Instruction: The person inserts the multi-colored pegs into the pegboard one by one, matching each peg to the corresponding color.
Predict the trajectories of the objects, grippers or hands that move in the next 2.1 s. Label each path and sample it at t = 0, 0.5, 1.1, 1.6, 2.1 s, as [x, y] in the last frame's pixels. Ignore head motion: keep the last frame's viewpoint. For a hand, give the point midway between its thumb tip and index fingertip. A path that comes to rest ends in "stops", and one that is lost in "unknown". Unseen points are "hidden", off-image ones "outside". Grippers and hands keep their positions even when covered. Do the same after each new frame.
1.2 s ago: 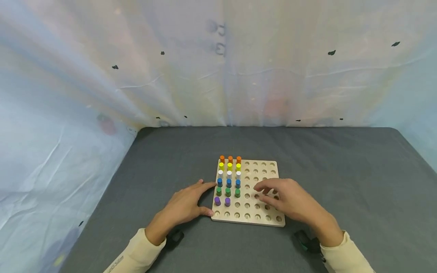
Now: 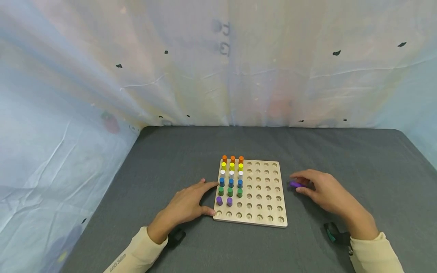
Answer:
purple peg: [296, 185] [295, 177] [288, 179] [267, 189] [241, 200]
right hand: [291, 185] [291, 177] [284, 182] [263, 192] [238, 201]

